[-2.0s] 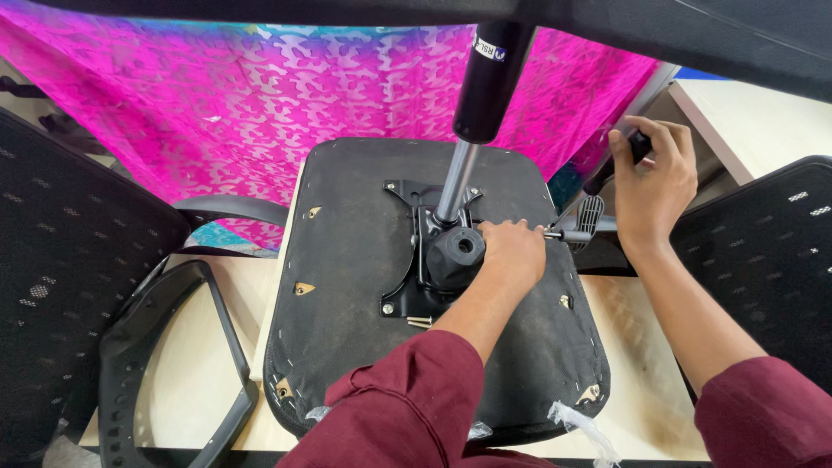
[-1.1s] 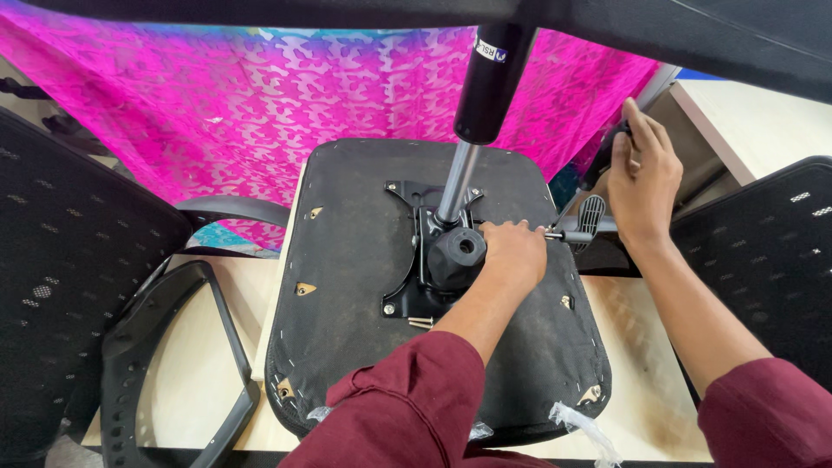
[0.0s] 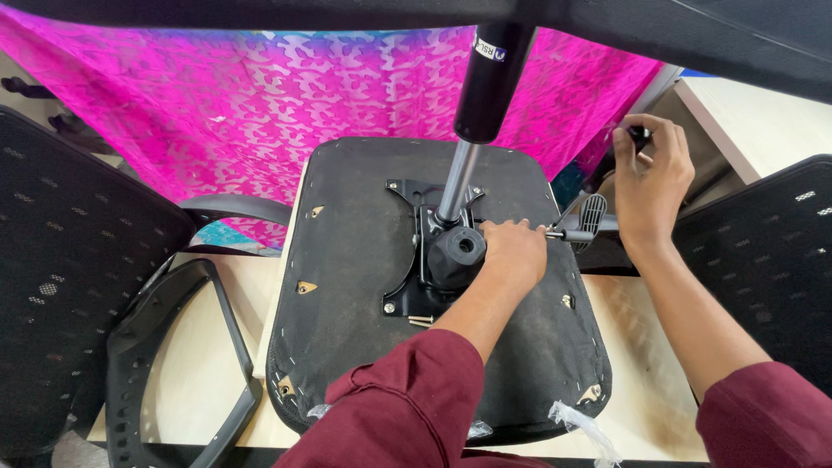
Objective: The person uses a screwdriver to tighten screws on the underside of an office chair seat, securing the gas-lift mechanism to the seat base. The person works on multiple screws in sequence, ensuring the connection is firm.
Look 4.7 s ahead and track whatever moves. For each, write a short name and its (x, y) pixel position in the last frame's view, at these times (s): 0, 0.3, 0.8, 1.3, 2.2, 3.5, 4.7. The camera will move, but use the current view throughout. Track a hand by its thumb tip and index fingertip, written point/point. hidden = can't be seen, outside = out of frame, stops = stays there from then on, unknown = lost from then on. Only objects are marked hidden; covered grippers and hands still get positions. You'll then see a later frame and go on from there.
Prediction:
left hand: (533, 249)/(538, 227) (534, 248)/(538, 228) (534, 250)/(537, 231) (534, 252)/(538, 230) (532, 263)/(542, 230) (534, 269)/(544, 230) (533, 274)/(544, 233)
right hand: (620, 129)/(627, 119) (622, 131)/(626, 117) (632, 128)/(636, 106) (612, 136)/(623, 117) (631, 142)/(636, 112) (627, 132)/(621, 113) (609, 137)/(621, 124)

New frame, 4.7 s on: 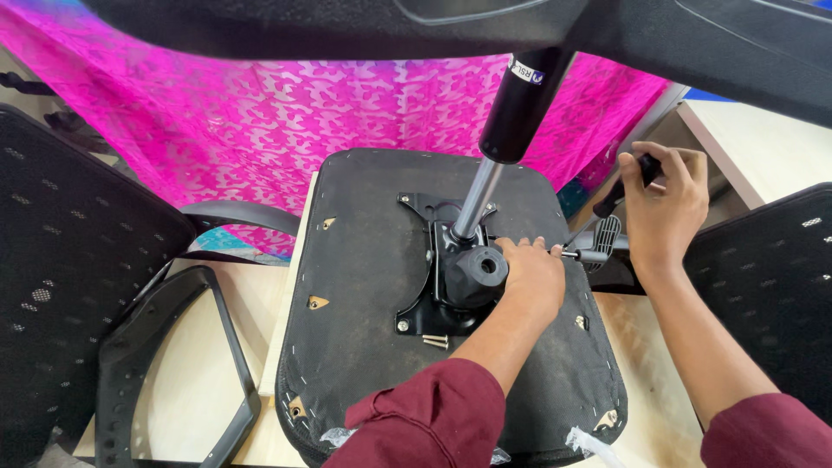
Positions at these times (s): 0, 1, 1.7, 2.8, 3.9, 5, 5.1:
right hand: (627, 155)/(638, 142) (629, 156)/(637, 143) (633, 156)/(636, 144) (638, 153)/(640, 141) (636, 152)/(643, 132) (643, 163)/(648, 132) (629, 158)/(635, 144)

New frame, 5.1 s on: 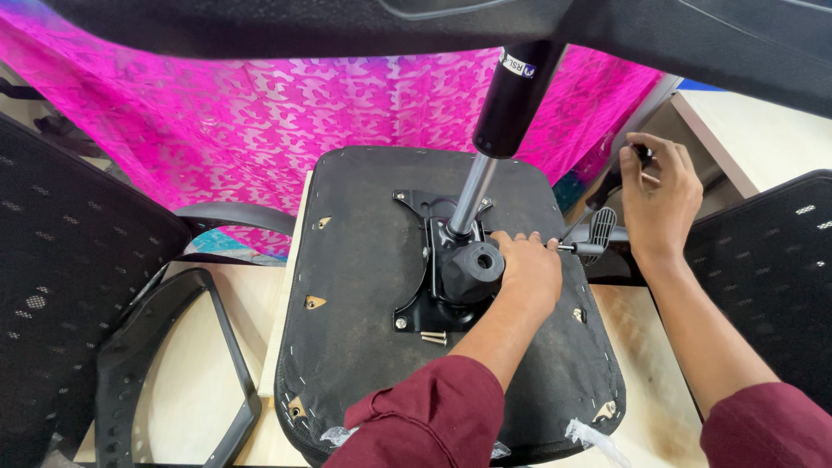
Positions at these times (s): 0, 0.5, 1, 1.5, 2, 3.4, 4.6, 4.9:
right hand: (624, 149)/(630, 134) (626, 145)/(631, 124) (634, 148)/(634, 121) (614, 151)/(624, 141) (632, 152)/(633, 123) (644, 157)/(654, 122) (624, 155)/(632, 136) (625, 148)/(627, 133)

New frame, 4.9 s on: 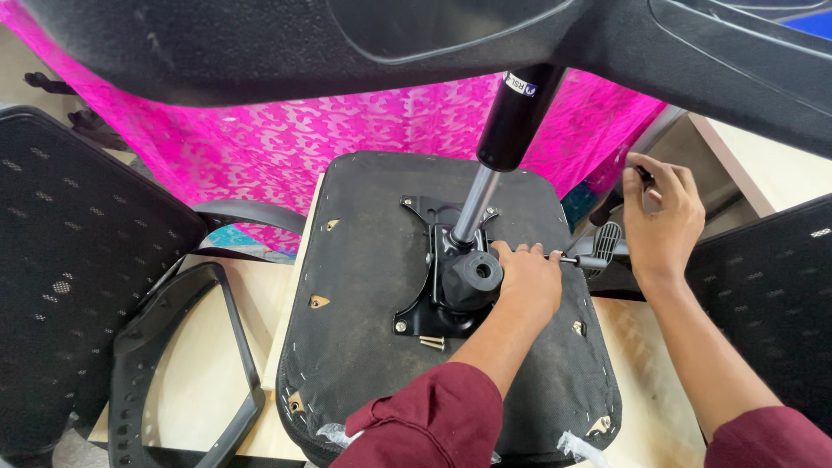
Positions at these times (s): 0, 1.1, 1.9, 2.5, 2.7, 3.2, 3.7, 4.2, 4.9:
black-handled screwdriver: (606, 211) (610, 213) (642, 212) (579, 260) (567, 269) (532, 284) (453, 299) (374, 323) (337, 329)
silver screw: (432, 344) (432, 344) hidden hidden hidden (429, 360) (321, 371) (287, 400) (286, 394)
left hand: (545, 277)/(552, 251) (544, 282)/(552, 251) (456, 381)/(451, 366) (441, 353)/(440, 338) (443, 355)/(436, 345) (430, 365)/(427, 351) (320, 386)/(319, 365) (287, 416)/(277, 405) (276, 401)/(269, 389)
right hand: (629, 168)/(632, 153) (631, 177)/(645, 163) (722, 206)/(757, 193) (644, 218)/(654, 190) (635, 220)/(646, 191) (592, 228)/(607, 187) (495, 256)/(526, 196) (392, 289)/(411, 225) (350, 299)/(368, 235)

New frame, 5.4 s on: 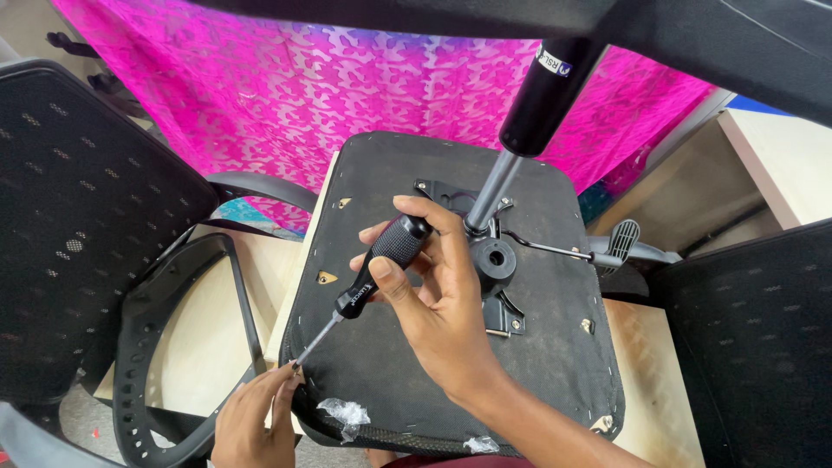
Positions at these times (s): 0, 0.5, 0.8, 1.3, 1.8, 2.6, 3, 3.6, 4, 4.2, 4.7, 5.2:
black-handled screwdriver: (360, 294) (324, 317) (306, 316) (250, 331) (230, 346) (262, 358) (265, 350) (277, 332) (269, 336) (273, 333) (262, 339) (276, 347)
left hand: (295, 379)/(291, 365) (302, 381)/(290, 371) (301, 378)/(285, 367) (302, 377)/(286, 366) (305, 385)/(284, 373) (308, 383)/(290, 372) (307, 387)/(282, 362) (303, 364)/(266, 338) (307, 361)/(272, 329) (294, 360)/(250, 333) (298, 362)/(269, 328) (305, 363)/(266, 342)
right hand: (377, 264)/(394, 203) (318, 310)/(328, 244) (289, 323)/(294, 252) (254, 339)/(220, 296) (234, 367)/(190, 322) (236, 377)/(212, 330) (251, 377)/(227, 324) (254, 361)/(231, 304) (256, 354)/(227, 309) (258, 359)/(235, 312) (263, 350)/(228, 313) (254, 379)/(233, 325)

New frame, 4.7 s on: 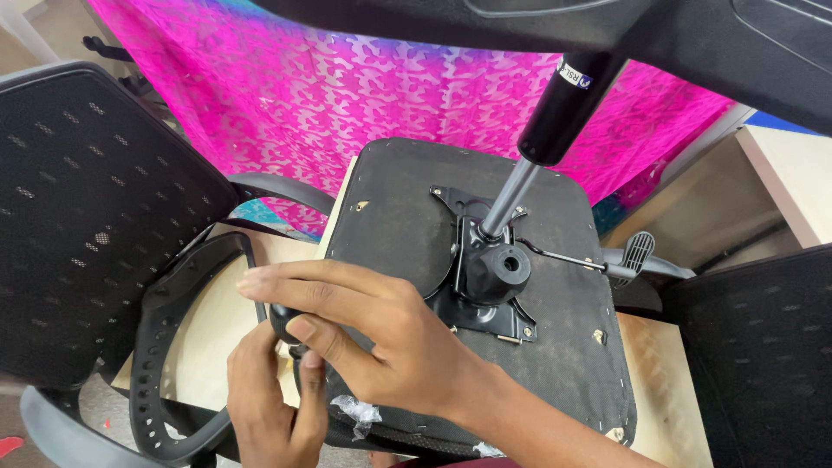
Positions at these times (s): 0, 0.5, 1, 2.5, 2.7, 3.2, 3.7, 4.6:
black-handled screwdriver: (287, 326) (299, 334) (285, 332) (288, 330) (298, 338) (281, 328) (297, 341) (304, 334)
left hand: (317, 353)/(291, 318) (323, 354)/(287, 331) (320, 356)/(280, 318) (317, 358)/(294, 327) (328, 353)/(271, 333) (322, 355)/(299, 328) (330, 352)/(281, 333) (330, 355)/(269, 330)
right hand: (292, 333)/(262, 296) (282, 361)/(265, 309) (297, 337)/(260, 299) (295, 344)/(261, 302) (277, 362)/(259, 308) (288, 345)/(259, 304) (282, 369)/(269, 322) (280, 356)/(261, 310)

